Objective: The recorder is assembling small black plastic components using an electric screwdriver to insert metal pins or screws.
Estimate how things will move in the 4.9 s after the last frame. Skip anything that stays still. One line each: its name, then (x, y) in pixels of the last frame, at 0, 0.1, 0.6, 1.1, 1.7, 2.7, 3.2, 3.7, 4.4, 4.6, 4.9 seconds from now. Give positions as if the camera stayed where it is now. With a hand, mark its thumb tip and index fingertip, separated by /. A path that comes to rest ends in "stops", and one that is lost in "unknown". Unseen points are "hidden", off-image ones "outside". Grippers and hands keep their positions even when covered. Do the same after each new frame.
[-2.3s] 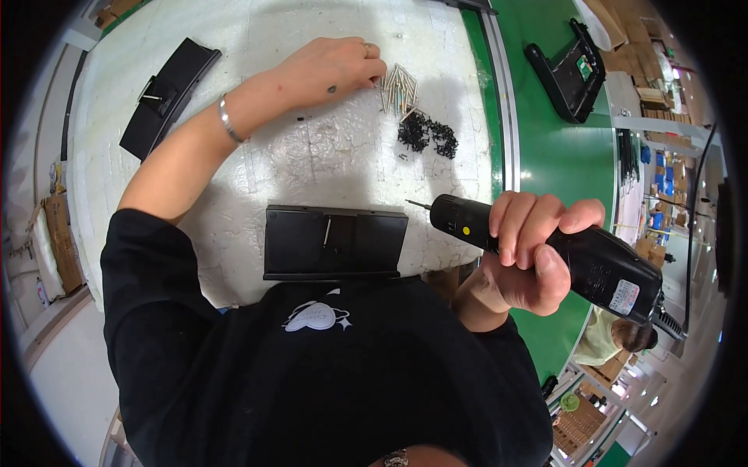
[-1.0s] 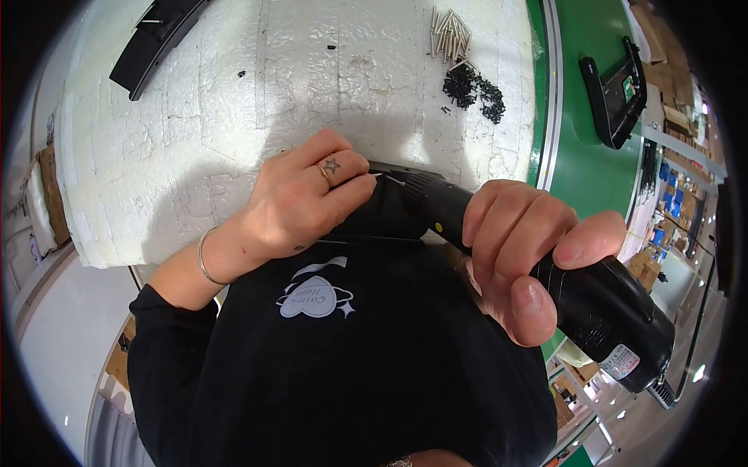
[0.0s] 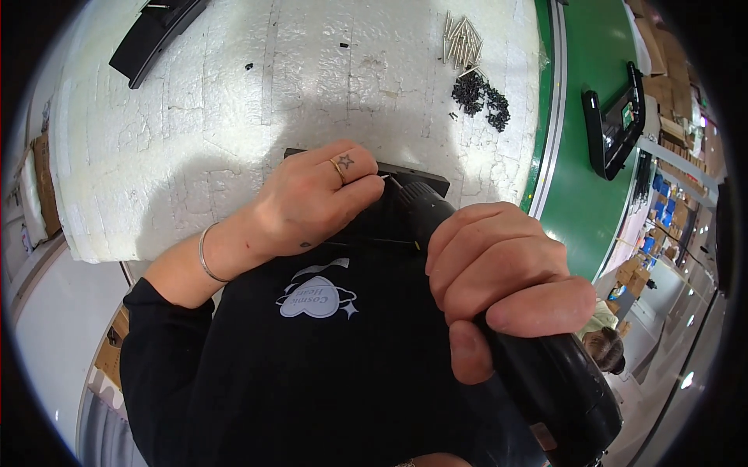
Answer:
black electric screwdriver: (514, 321) (517, 318) (524, 315) (599, 167) (625, 238) (630, 255) (621, 252) (624, 265) (623, 269) (629, 263) (629, 277)
black plastic stand bracket: (367, 204) (367, 204) (367, 204) (367, 204) (367, 204) (367, 204) (367, 204) (364, 206) (371, 169) (370, 185) (370, 185)
silver metal pin: (383, 177) (385, 177) (388, 184) (390, 199) (390, 199) (390, 199) (390, 199) (387, 184) hidden hidden hidden
left hand: (363, 194)/(373, 185) (364, 195)/(374, 185) (371, 206)/(371, 201) (374, 216)/(373, 202) (459, 139)/(461, 123) (468, 152)/(463, 137) (440, 192)/(471, 152) (339, 238)/(396, 193) (349, 205)/(397, 121) (385, 177)/(418, 121) (436, 19)/(444, 16)
right hand: (437, 331)/(511, 315) (436, 327)/(512, 310) (442, 307)/(522, 285) (591, 138)/(609, 111) (640, 260)/(666, 223) (642, 294)/(671, 255) (629, 282)/(660, 245) (641, 289)/(671, 264) (643, 296)/(671, 268) (649, 287)/(675, 260) (642, 298)/(667, 275)

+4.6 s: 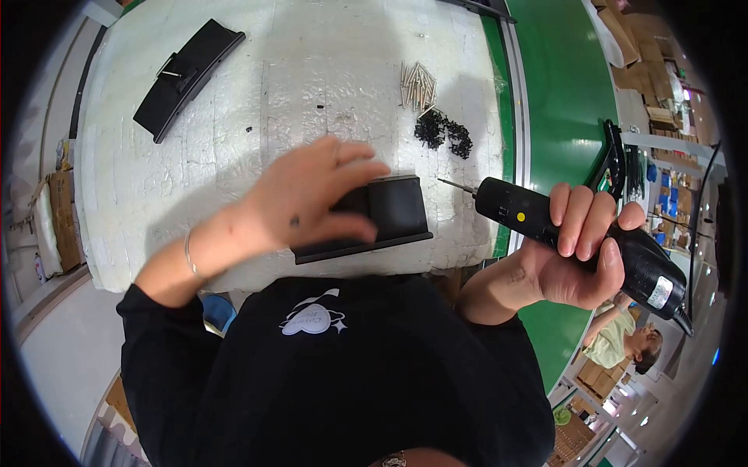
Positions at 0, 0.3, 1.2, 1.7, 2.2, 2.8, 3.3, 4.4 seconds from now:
black electric screwdriver: (582, 239) (593, 256) (506, 236) (472, 228) (431, 255) (441, 249) (543, 166) (585, 214)
left hand: (362, 213)/(383, 162) (394, 70)/(401, 66) (316, 214)/(328, 202) (319, 216)/(327, 203) (331, 230)/(337, 217) (331, 229)/(336, 220) (344, 243)/(331, 234) (405, 128)/(411, 121)
right hand: (611, 257)/(633, 221) (614, 272)/(635, 242) (505, 268)/(539, 208) (467, 266)/(507, 197) (379, 270)/(424, 233) (372, 256)/(415, 206) (538, 139)/(551, 113) (568, 181)/(591, 169)

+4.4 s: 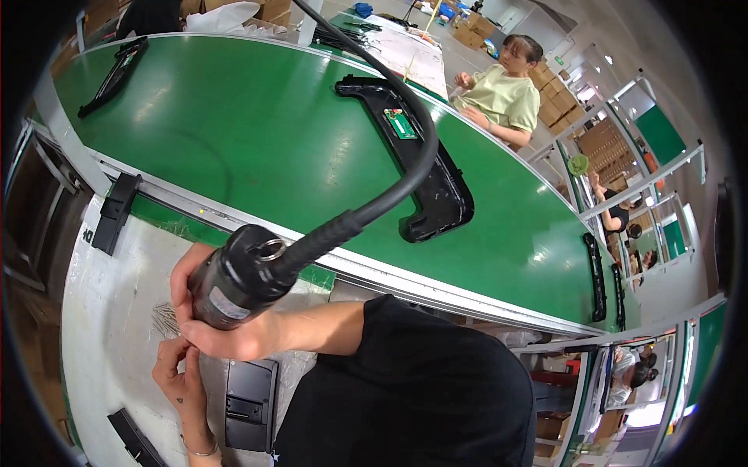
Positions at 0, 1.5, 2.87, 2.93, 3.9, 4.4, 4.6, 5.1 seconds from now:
black electric screwdriver: (231, 283) (230, 353) (208, 433) (209, 436) (192, 420) (199, 338) (184, 303) (201, 231)
black plastic stand bracket: (250, 405) (250, 405) (250, 405) (250, 405) (250, 425) (241, 428) (241, 428) (224, 423)
silver metal pin: hidden hidden (232, 404) (233, 405) (246, 406) (233, 411) (228, 413) (214, 417)
left hand: (194, 348)/(190, 344) (181, 354)/(179, 349) (241, 414)/(232, 416) (241, 414)/(233, 417) (255, 412)/(243, 416) (298, 414)/(237, 386) (292, 420)/(227, 382) (251, 446)/(195, 405)
right hand: (186, 333)/(178, 297) (234, 356)/(198, 312) (219, 438)/(189, 418) (224, 444)/(198, 426) (205, 429)/(168, 402) (190, 324)/(152, 308) (172, 285)/(143, 270) (190, 208)/(179, 203)

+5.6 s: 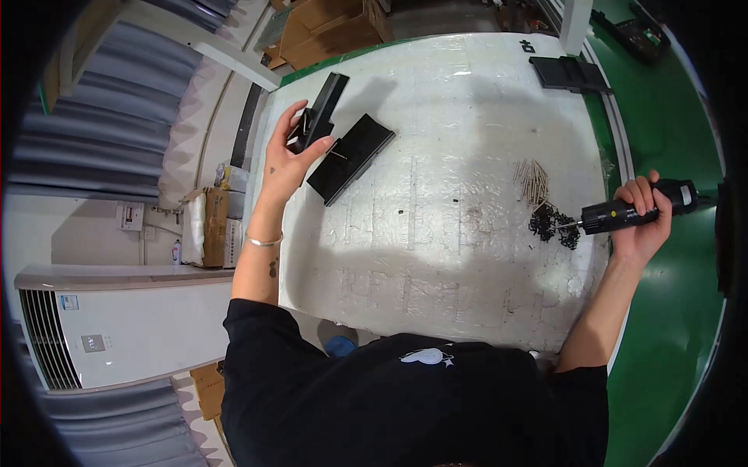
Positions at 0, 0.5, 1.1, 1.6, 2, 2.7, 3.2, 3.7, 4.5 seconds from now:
black electric screwdriver: (639, 207) (635, 212) (631, 201) (640, 242) (621, 246) (633, 305) (610, 340) (635, 325) (629, 318)
black plastic stand bracket: (318, 114) (349, 154) stops
black plastic stand bracket: (569, 74) (569, 74) (554, 60) (467, 297) stops
left hand: (331, 141)/(314, 106) (474, 115)/(478, 74) (560, 67)/(550, 46) (440, 319)/(472, 282) (476, 282)/(494, 260) (514, 263)/(521, 259) (513, 266)/(516, 263) (527, 212)/(529, 193) (504, 174)/(502, 168)
right hand: (656, 193)/(655, 179) (645, 192)/(641, 177) (635, 185)/(630, 172) (652, 224)/(655, 203) (613, 227)/(621, 208) (651, 309)/(670, 266) (587, 339)/(630, 307) (624, 314)/(656, 283) (616, 303)/(642, 272)

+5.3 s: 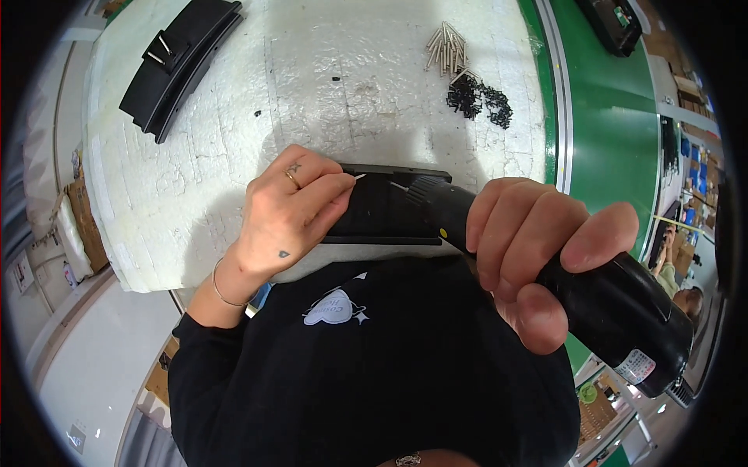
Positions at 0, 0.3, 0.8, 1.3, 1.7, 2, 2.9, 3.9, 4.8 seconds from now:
black electric screwdriver: (559, 271) (528, 253) (498, 247) (432, 263) (451, 282) (627, 214) (629, 178) (631, 234) (623, 218)
silver metal pin: (358, 176) (354, 177) (351, 177) (348, 180) (355, 181) (359, 192) stops
left hand: (341, 192)/(345, 180) (341, 191)/(344, 180) (345, 190)/(344, 184) (352, 201)/(352, 192) (355, 205)/(353, 202) (362, 205)/(358, 203) (449, 127)/(460, 111) (469, 163)/(464, 146) (426, 54)/(423, 53)
right hand: (512, 295)/(585, 244) (486, 284)/(560, 221) (452, 274)/(515, 216) (380, 287)/(417, 254) (358, 273)/(403, 244) (652, 231)/(699, 182) (637, 167)/(664, 122) (634, 259)/(679, 218) (618, 210)/(646, 164)

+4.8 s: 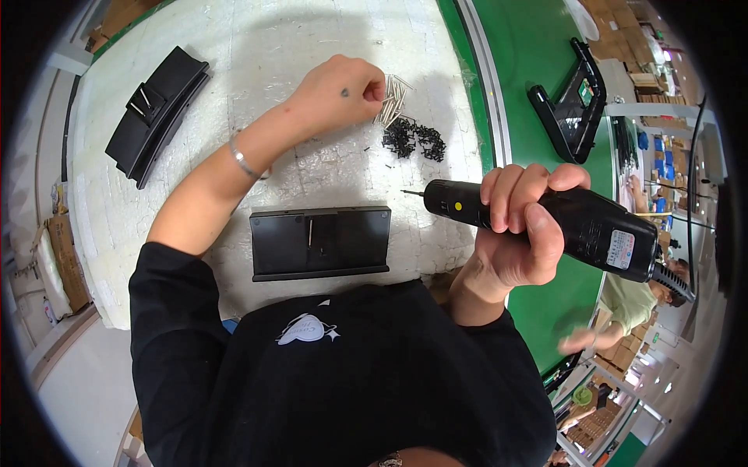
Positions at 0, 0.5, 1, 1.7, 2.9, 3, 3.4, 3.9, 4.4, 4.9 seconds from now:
black electric screwdriver: (543, 219) (504, 244) (455, 260) (404, 267) (516, 216) (530, 199) (509, 174) (523, 227) (523, 237) (522, 230)
black plastic stand bracket: (320, 243) (320, 243) (320, 243) (320, 243) (324, 242) (326, 242) (333, 283) (343, 235) stops
silver metal pin: hidden (330, 208) (327, 217) (328, 218) (333, 231) (332, 234) hidden hidden hidden hidden
left hand: (369, 102)/(367, 101) (313, 222)/(318, 210) (313, 233)/(315, 223) (317, 236)/(318, 225) (328, 265)/(328, 244) (328, 282)/(334, 243) (314, 297)/(319, 254) (373, 191)/(371, 181) (369, 201)/(380, 187) (376, 199)/(389, 183)
right hand: (536, 214)/(563, 165) (495, 258)/(541, 196) (454, 280)/(475, 221) (392, 295)/(420, 243) (538, 221)/(562, 168) (537, 188)/(556, 141) (503, 156)/(515, 118) (534, 253)/(569, 191) (548, 282)/(586, 226) (508, 244)/(549, 189)

